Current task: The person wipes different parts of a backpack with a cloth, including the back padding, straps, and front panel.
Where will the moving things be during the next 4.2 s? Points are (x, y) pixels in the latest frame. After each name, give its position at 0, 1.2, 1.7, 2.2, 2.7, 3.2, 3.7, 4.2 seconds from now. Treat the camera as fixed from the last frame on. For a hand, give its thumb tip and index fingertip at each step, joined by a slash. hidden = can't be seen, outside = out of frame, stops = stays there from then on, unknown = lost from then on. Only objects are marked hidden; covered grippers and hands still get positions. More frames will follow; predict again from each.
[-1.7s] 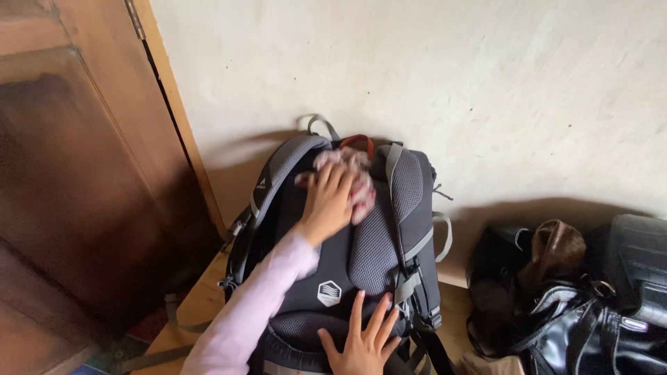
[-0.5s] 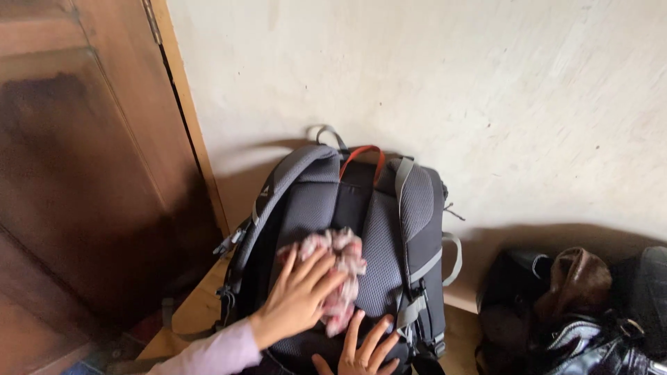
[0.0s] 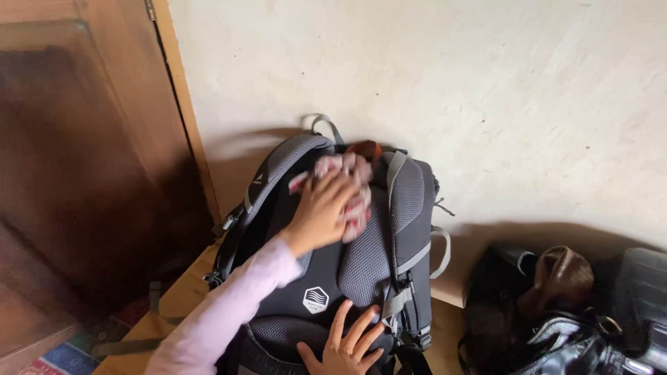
red and white checkered cloth: (342, 190) (322, 294) (371, 177) (360, 288) (344, 195) (307, 314) (298, 325) (246, 275)
left hand: (352, 220)/(359, 186) (331, 334)/(335, 296) (390, 195)/(386, 162) (355, 326)/(375, 299) (352, 216)/(350, 192) (295, 340)/(312, 320) (297, 346)/(305, 320) (240, 279)/(233, 255)
right hand: (296, 344)/(349, 303) (329, 332)/(359, 307) (294, 346)/(348, 304) (295, 349)/(340, 327) (296, 349)/(349, 306) (317, 363)/(372, 299) (309, 368)/(375, 300) (318, 362)/(377, 300)

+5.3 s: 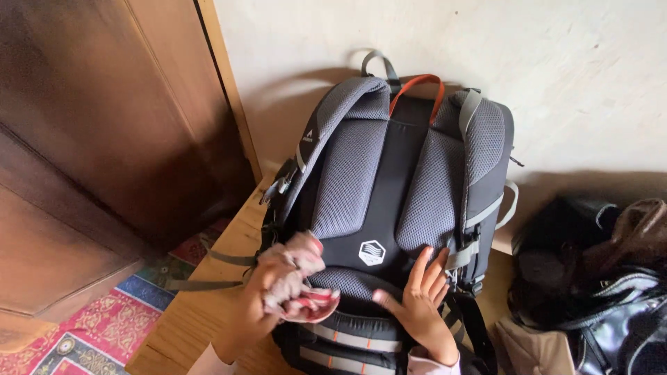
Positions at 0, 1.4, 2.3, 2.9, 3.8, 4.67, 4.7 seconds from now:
red and white checkered cloth: (296, 279) (448, 120) (441, 234) (498, 292) (306, 323) (345, 304) (352, 303)
left hand: (293, 297)/(298, 273) (444, 152)/(473, 126) (418, 296)/(428, 238) (347, 303)/(329, 288) (325, 279)/(338, 282) (336, 277)/(337, 268) (336, 277)/(338, 269)
right hand: (374, 292)/(429, 248) (373, 281)/(409, 242) (411, 270)/(456, 235) (452, 291)/(462, 273) (302, 343)/(291, 325) (339, 316)/(338, 299) (347, 315)/(349, 297)

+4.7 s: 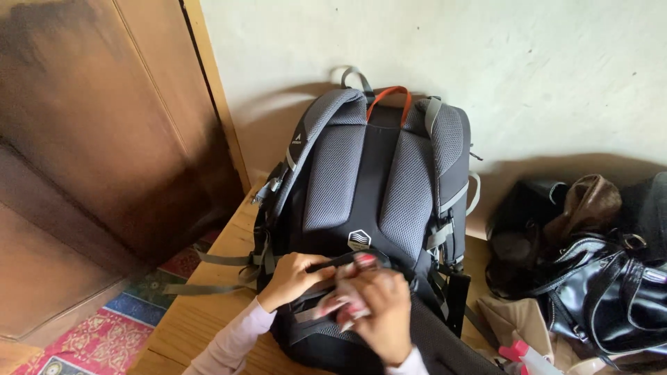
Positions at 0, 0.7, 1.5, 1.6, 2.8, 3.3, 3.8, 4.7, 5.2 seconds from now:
dark gray hiking backpack: (365, 229) (365, 229) (360, 241) (359, 244) (372, 205) (296, 221) (320, 186) (376, 175) (381, 165)
red and white checkered cloth: (349, 292) (377, 263) hidden hidden hidden (467, 263) stops
left hand: (332, 271)/(333, 264) (215, 279)/(243, 288) (282, 202)/(266, 177) (296, 187)/(280, 172) (304, 154)/(297, 137) (250, 192)/(174, 127) (241, 191)/(208, 137) (303, 152)/(286, 129) (280, 133)/(272, 112)
right hand: (345, 300)/(347, 284) (376, 271)/(383, 246) (456, 175)/(441, 196) (451, 171)/(433, 190) (347, 172)/(384, 150) (269, 181)/(266, 125) (390, 165)/(386, 160) (402, 145)/(409, 145) (422, 162)/(433, 166)

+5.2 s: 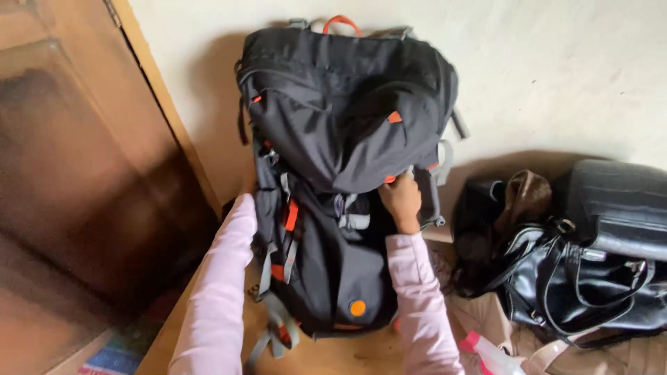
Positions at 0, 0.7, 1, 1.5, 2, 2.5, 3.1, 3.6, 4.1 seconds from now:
red and white checkered cloth: (442, 271) (445, 270) (446, 270) (455, 228) (341, 281) (391, 271) (393, 262) (354, 162) (376, 158)
left hand: (246, 167)/(238, 149) (346, 237)/(339, 220) (339, 230)/(331, 216) (327, 228)/(325, 211) (327, 220)/(329, 216) (325, 231)/(327, 221) (317, 242)/(324, 216) (329, 149)/(325, 135) (345, 172)/(337, 134)
right hand: (384, 179)/(395, 182) (454, 242)/(444, 233) (426, 251)/(430, 245) (467, 237)/(474, 227) (322, 305)/(330, 276) (383, 289)/(410, 260) (390, 273)/(398, 251) (332, 186)/(334, 152) (367, 164)/(379, 141)

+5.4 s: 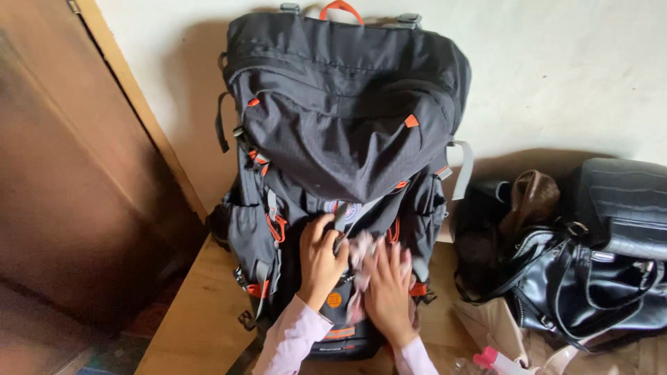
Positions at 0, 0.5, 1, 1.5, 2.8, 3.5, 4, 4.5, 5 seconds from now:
red and white checkered cloth: (370, 269) (386, 282) (411, 294) (380, 306) (354, 240) (376, 294) (378, 322) (383, 338) (378, 303)
left hand: (343, 243)/(339, 238) (345, 273)/(341, 260) (339, 315)/(344, 303) (341, 228)/(345, 213) (316, 206)/(318, 202) (327, 220)/(309, 191) (311, 246)/(297, 230) (382, 244)/(353, 201) (347, 201)/(348, 201)
right hand: (367, 287)/(364, 250) (359, 291)/(361, 264) (405, 305)/(420, 282) (373, 317)/(377, 287) (335, 230)/(335, 208) (354, 315)/(354, 282) (357, 336)/(360, 311) (374, 339)/(367, 319) (381, 293)/(379, 272)

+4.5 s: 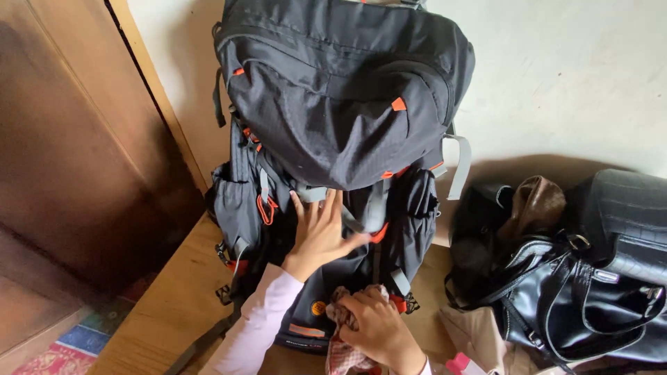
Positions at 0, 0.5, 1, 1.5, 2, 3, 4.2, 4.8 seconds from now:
red and white checkered cloth: (354, 328) (348, 290) (359, 283) (334, 244) (344, 284) (346, 300) (345, 290) (308, 264)
left hand: (364, 233)/(340, 186) (335, 186)/(337, 187) (331, 183)/(326, 197) (331, 189)/(336, 191) (328, 188)/(320, 201) (325, 192)/(319, 203) (304, 243)/(318, 227) (309, 263)/(310, 237)
right hand: (345, 327)/(342, 307) (354, 281)/(354, 260) (334, 305)/(333, 280) (330, 255)/(327, 234) (331, 302)/(327, 277) (345, 323)/(330, 305) (345, 334)/(341, 309) (299, 288)/(295, 260)

